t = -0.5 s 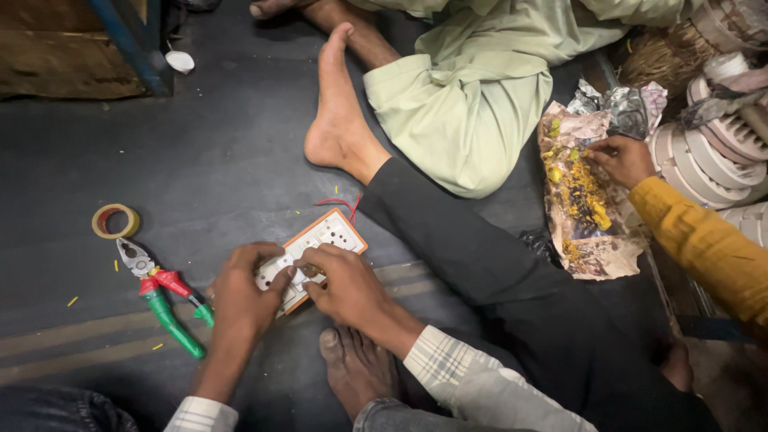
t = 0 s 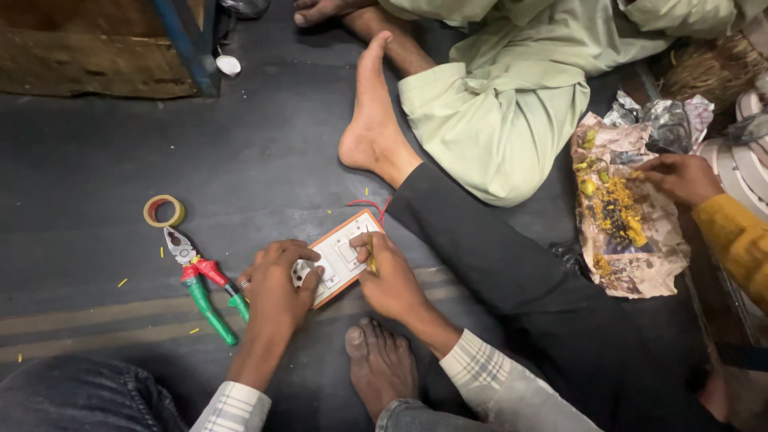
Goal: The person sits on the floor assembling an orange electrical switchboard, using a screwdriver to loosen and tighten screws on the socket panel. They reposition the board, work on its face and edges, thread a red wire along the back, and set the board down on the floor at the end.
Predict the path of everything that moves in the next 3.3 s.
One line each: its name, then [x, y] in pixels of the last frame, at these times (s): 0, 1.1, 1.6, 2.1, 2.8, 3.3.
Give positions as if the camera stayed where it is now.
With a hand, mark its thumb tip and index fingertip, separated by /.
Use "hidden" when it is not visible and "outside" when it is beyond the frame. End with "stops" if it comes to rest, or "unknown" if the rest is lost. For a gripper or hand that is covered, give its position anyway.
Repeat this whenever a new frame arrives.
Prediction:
small yellow screwdriver: [371, 256] [316, 285] [261, 291] hidden hidden hidden
left hand: [319, 273]/[315, 258] [307, 263]/[307, 259] [261, 255]/[273, 247] [348, 351]/[376, 315] [370, 364]/[362, 320] [369, 357]/[363, 316]
right hand: [366, 269]/[357, 245] [326, 302]/[317, 264] [456, 264]/[453, 231] [597, 195]/[577, 175] [595, 208]/[579, 186] [599, 212]/[583, 188]

